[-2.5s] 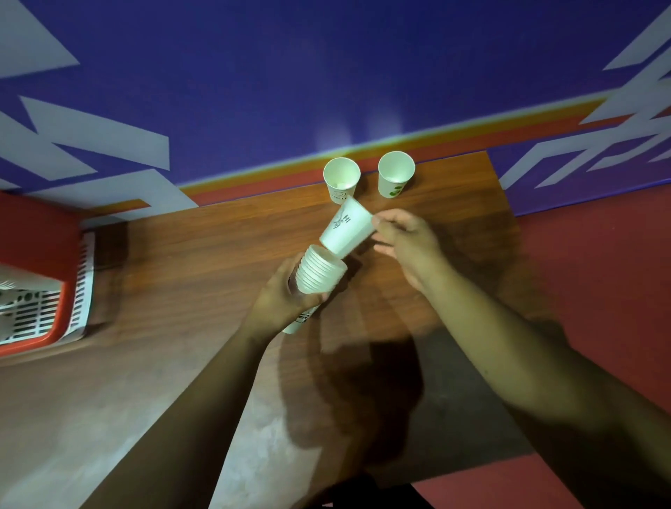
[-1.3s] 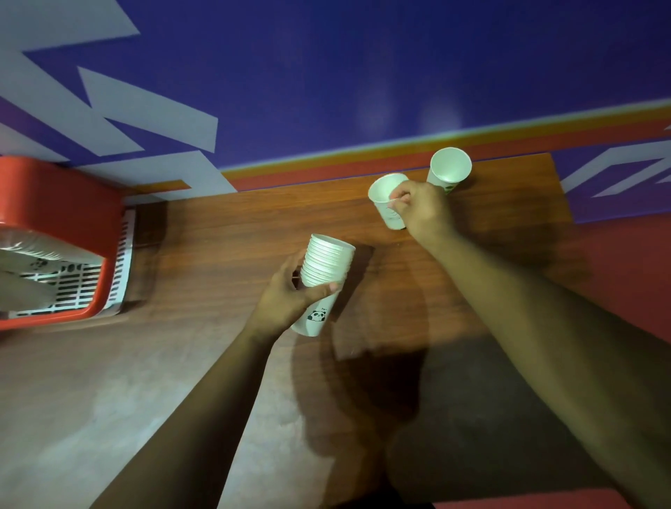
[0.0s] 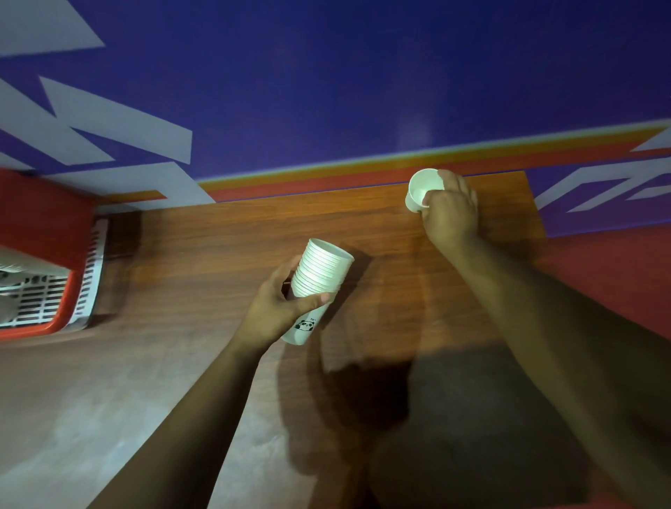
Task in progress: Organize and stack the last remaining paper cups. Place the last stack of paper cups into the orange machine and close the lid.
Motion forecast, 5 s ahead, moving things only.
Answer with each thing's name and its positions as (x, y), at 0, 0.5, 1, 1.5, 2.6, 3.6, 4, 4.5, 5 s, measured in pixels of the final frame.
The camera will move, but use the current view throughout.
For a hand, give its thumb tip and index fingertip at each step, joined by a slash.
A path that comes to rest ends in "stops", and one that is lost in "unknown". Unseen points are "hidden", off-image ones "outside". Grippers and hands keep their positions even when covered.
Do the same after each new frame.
stack of white paper cups with panda print: (317, 289) (286, 305) (151, 358) outside outside (9, 283) (11, 275) (11, 281) outside
white paper cup with green print: (424, 190) (320, 249) hidden hidden hidden hidden hidden hidden hidden
left hand: (327, 300)/(315, 260) (296, 321)/(288, 275) (159, 394)/(143, 328) outside outside outside outside outside outside
right hand: (428, 211)/(430, 202) (338, 258)/(341, 253) (153, 349)/(167, 315) outside outside outside/(12, 268) outside/(17, 265) outside/(16, 266) outside

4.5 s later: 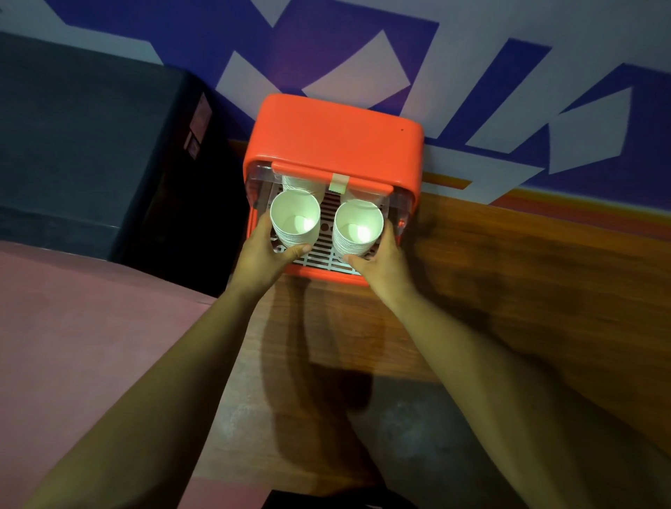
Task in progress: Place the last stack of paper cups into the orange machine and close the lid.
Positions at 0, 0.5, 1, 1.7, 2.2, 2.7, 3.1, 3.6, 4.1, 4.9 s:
clear lid with orange handle: (333, 180) (333, 180) (327, 189) (323, 218) (322, 225) (325, 222) (324, 224) (323, 222) (324, 224) (324, 229)
left hand: (310, 247)/(285, 206) (301, 253)/(278, 214) (300, 248)/(284, 208) (304, 247)/(287, 215) (304, 250)/(289, 228) (279, 224)/(267, 196) (280, 232)/(260, 200) (300, 245)/(250, 201) (291, 237)/(250, 204) (291, 244)/(254, 206)
right hand: (341, 259)/(371, 219) (353, 257)/(383, 228) (345, 227)/(357, 188) (362, 249)/(355, 231) (347, 258)/(353, 244) (359, 248)/(413, 223) (355, 249)/(403, 222) (342, 252)/(412, 230) (340, 256)/(412, 231) (352, 254)/(410, 233)

